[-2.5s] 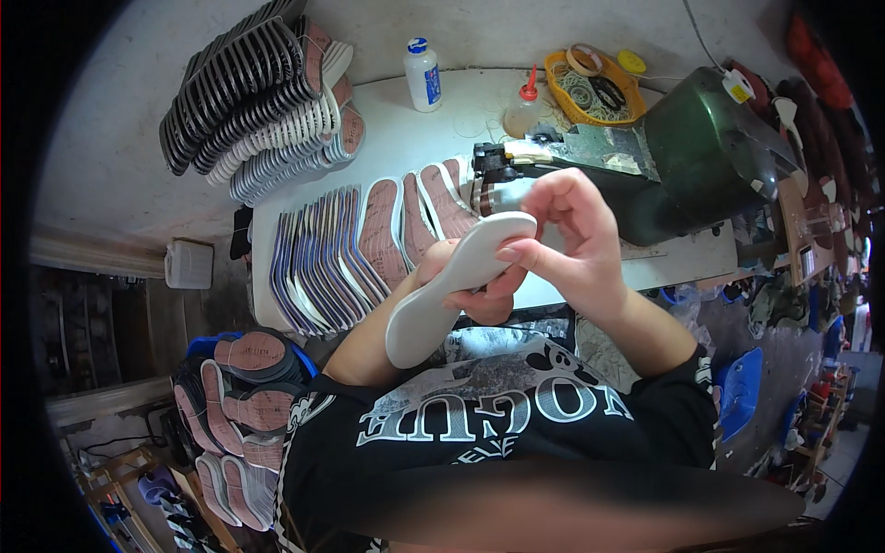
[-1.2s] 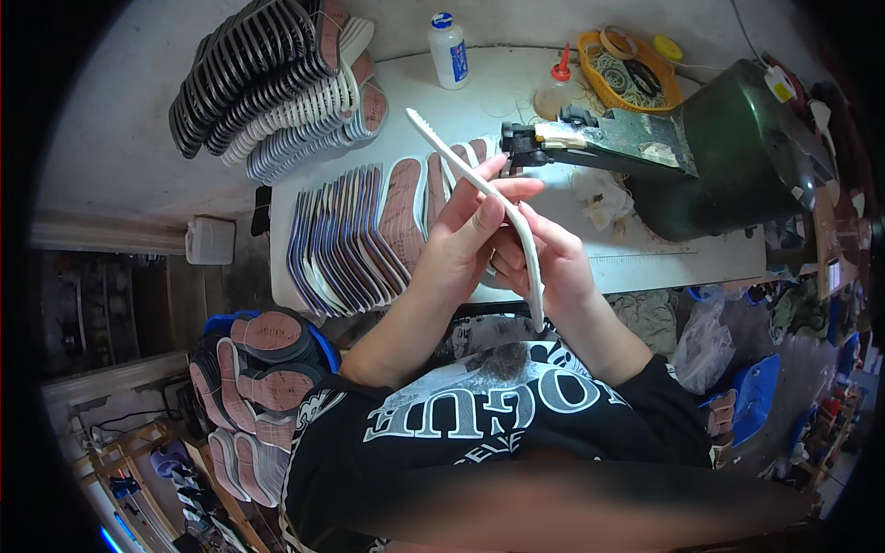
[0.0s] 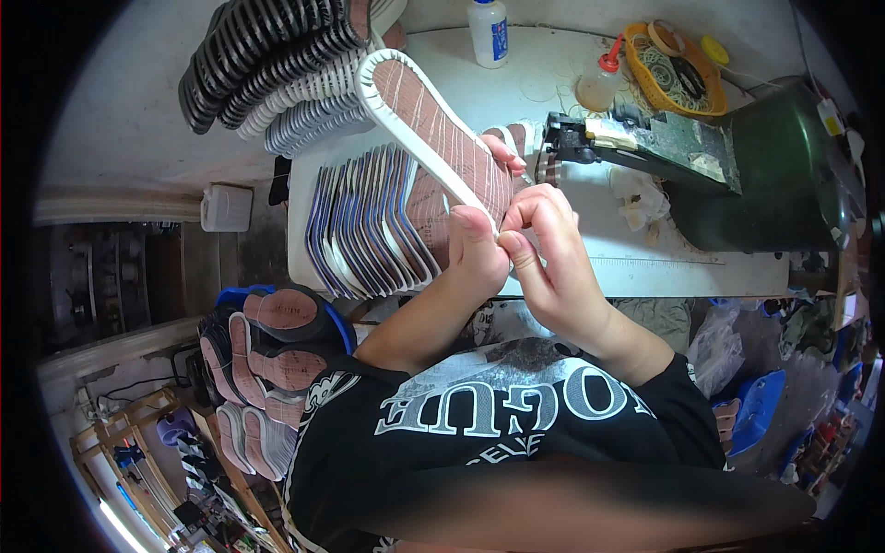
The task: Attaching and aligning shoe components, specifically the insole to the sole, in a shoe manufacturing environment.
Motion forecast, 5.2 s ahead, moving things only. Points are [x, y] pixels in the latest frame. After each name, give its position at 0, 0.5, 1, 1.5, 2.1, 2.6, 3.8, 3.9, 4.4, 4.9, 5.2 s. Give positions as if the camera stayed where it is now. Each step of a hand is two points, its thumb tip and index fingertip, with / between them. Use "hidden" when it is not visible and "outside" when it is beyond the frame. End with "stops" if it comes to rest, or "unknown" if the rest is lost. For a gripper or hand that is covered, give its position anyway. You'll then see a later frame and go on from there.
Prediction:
pink insole with white edging: [445, 148] [459, 140] [469, 140] [478, 137] [568, 203] [574, 187] [512, 145] [512, 145] [512, 145] [512, 145] hidden
pink insole with white edging: [429, 214] [429, 214] [429, 214] [429, 214] [429, 214] [429, 214] [429, 214] [415, 204] [431, 158] [426, 132] [501, 152]
left hand: [452, 218]/[460, 118] [463, 186]/[467, 106] [493, 188]/[467, 103] [508, 193]/[481, 87] [556, 219]/[591, 203] [555, 115]/[555, 122] [455, 205]/[424, 190] [450, 202]/[417, 188] [441, 166]/[421, 159] [364, 152]/[435, 143] [523, 158]/[535, 139]
right hand: [508, 235]/[513, 228] [512, 234]/[518, 221] [529, 224]/[534, 221] [545, 230]/[551, 222] [585, 256]/[545, 251] [588, 229]/[567, 227] [474, 222]/[468, 185] [482, 246]/[484, 224] [461, 203]/[457, 180] [497, 173]/[498, 165] [554, 157]/[526, 175]

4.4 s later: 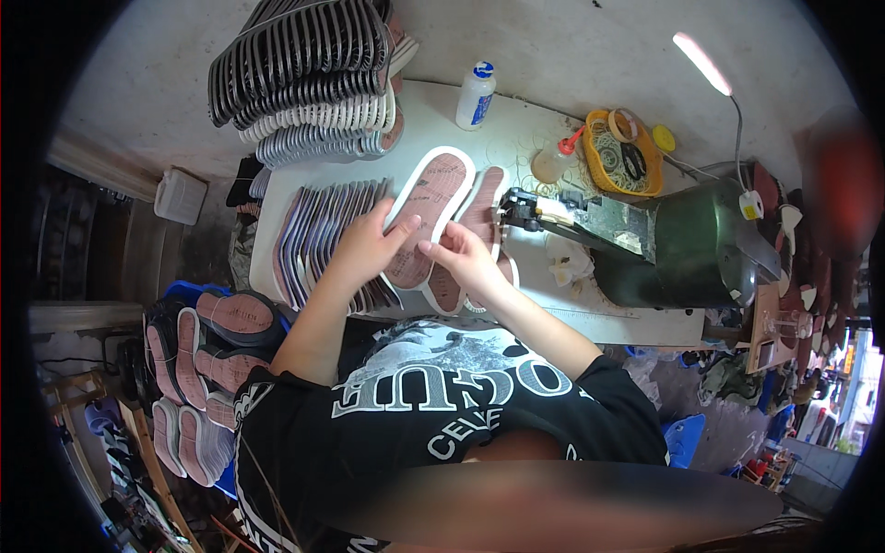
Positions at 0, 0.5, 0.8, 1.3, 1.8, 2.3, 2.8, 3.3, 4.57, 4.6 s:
pink insole with white edging: [426, 218] [453, 217] [500, 245] [566, 238] [575, 206] [589, 165] [592, 148] [597, 149] [606, 260] [609, 258]
left hand: [411, 214]/[392, 204] [356, 191]/[412, 195] [486, 227]/[495, 209] [532, 224]/[528, 199] [528, 191]/[515, 177] [540, 172]/[519, 167] [525, 205]/[525, 185] [521, 192]/[508, 183] [534, 214]/[510, 235] [533, 217]/[509, 236]
right hand: [422, 248]/[420, 228] [461, 232]/[461, 225] [508, 227]/[483, 236] [518, 263]/[507, 264] [526, 281]/[513, 272] [524, 266]/[505, 272] [530, 230]/[505, 235] [543, 225]/[515, 218] [546, 252]/[530, 256] [549, 249]/[533, 254]

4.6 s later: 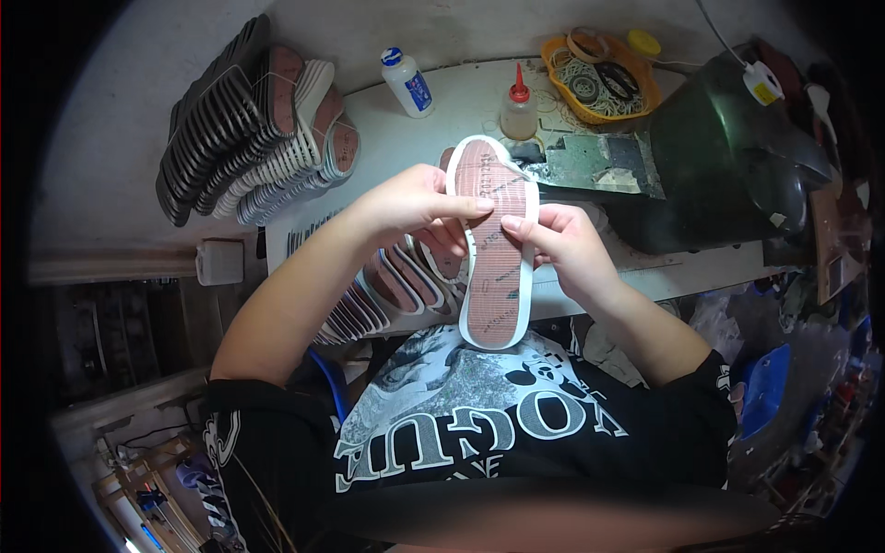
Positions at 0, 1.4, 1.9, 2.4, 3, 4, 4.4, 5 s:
pink insole with white edging: [494, 242] [483, 170] [449, 175] [460, 241] [506, 204] [458, 198] [462, 211] [447, 230]
left hand: [486, 189]/[476, 217] [483, 173]/[474, 145] [477, 170]/[456, 160] [488, 179]/[471, 203] [490, 150]/[455, 188] [477, 227]/[468, 168] [474, 225]/[465, 183] [447, 201]/[454, 188]
right hand: [511, 222]/[501, 231] [497, 194]/[470, 195] [510, 174]/[478, 189] [507, 175]/[487, 193] [540, 237]/[527, 238] [491, 189]/[493, 187] [492, 198]/[497, 202] [454, 262]/[461, 271]

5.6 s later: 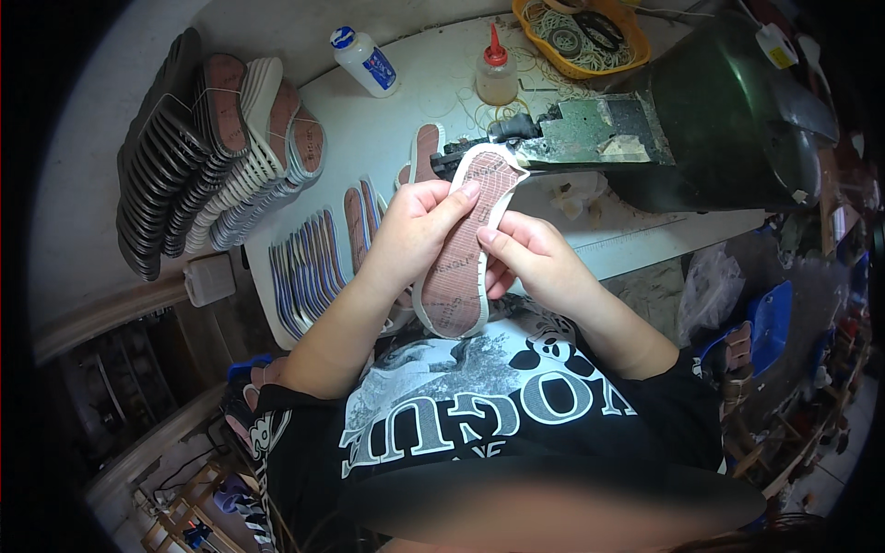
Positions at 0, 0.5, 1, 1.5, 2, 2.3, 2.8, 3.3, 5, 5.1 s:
pink insole with white edging: [465, 242] [503, 246] [511, 196] [432, 244] [442, 271] [445, 243] [411, 261] [347, 277] [331, 303] [325, 299]
white glue bottle with blue cap: [365, 62] [365, 62] [365, 62] [365, 62] [365, 62] [365, 62] [365, 62] [365, 62] [398, 50] [399, 48]
left hand: [468, 187]/[483, 207] [481, 176]/[482, 230] [486, 134]/[463, 190] [408, 163]/[448, 177] [429, 211]/[478, 210] [464, 251]/[458, 206] [425, 280]/[401, 223] [362, 299]/[338, 245] [299, 297]/[327, 261] [295, 291]/[323, 256]
right hand: [483, 232]/[472, 248] [511, 218]/[487, 234] [549, 225]/[530, 228] [443, 315]/[452, 303] [478, 231]/[481, 205] [481, 226]/[468, 194] [434, 231]/[434, 235] [363, 244]/[364, 218] [395, 70]/[419, 26] [389, 69]/[404, 29]

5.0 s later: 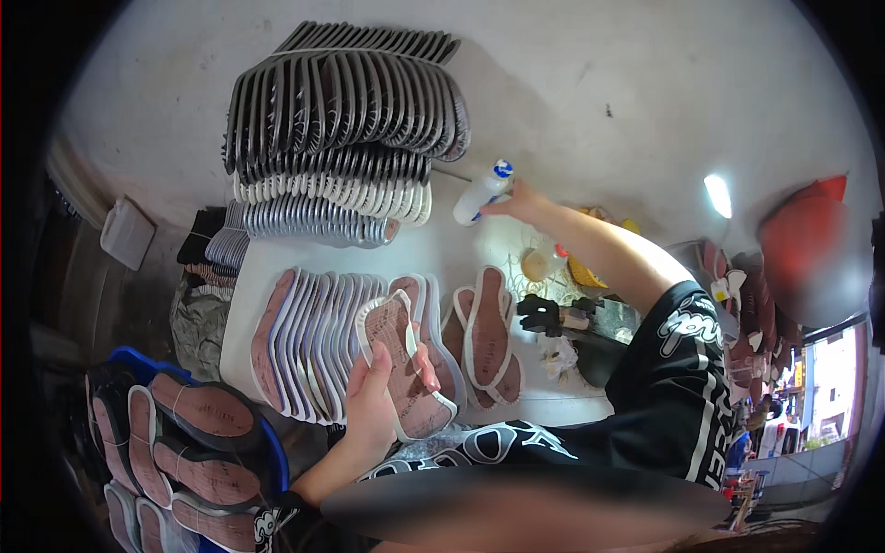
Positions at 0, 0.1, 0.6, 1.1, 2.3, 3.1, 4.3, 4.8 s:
pink insole with white edging: [404, 366] [396, 361] [422, 356] [435, 383] [425, 367] [443, 376] [517, 386] [505, 372]
white glue bottle with blue cap: [483, 194] [482, 192] [469, 262] [485, 253] [476, 234] [467, 192] stops
left hand: [376, 344]/[413, 328] [371, 336]/[407, 321] [405, 330]/[430, 329] [419, 354]/[448, 350] [404, 340]/[439, 333] [423, 343]/[452, 341] [515, 381]/[521, 342] [495, 377]/[510, 351]
right hand: [480, 209]/[506, 188] [475, 204]/[492, 180] [482, 288]/[461, 235] [490, 276]/[471, 253] [482, 259]/[476, 215] [494, 346]/[485, 268] [538, 395]/[568, 334] [518, 410]/[536, 353]

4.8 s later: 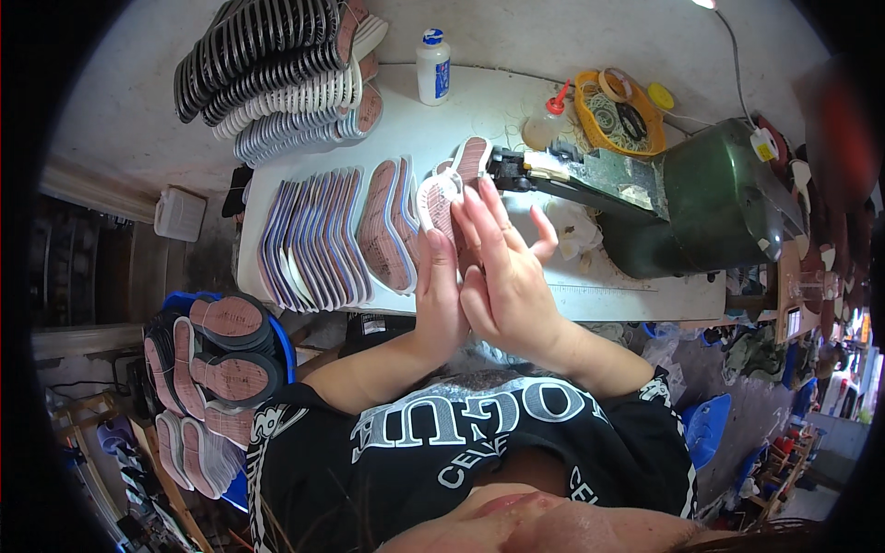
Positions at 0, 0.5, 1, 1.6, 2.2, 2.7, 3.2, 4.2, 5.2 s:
pink insole with white edging: [448, 228] [430, 242] [396, 259] [401, 233] [405, 227] [408, 225] [424, 231] [490, 228] [497, 170]
left hand: [426, 232]/[460, 206] [374, 200]/[437, 198] [360, 181]/[410, 193] [355, 205]/[403, 190] [398, 221]/[398, 198] [397, 217]/[401, 210] [418, 207]/[410, 223] [482, 166]/[485, 164] [491, 105]/[490, 108]
right hand: [474, 278]/[474, 199] [481, 315]/[459, 257] [488, 264]/[487, 266] [448, 271]/[459, 252] [438, 248]/[455, 244] [438, 241]/[438, 225] [450, 242]/[461, 244] [506, 292]/[481, 278] [514, 217]/[488, 217]

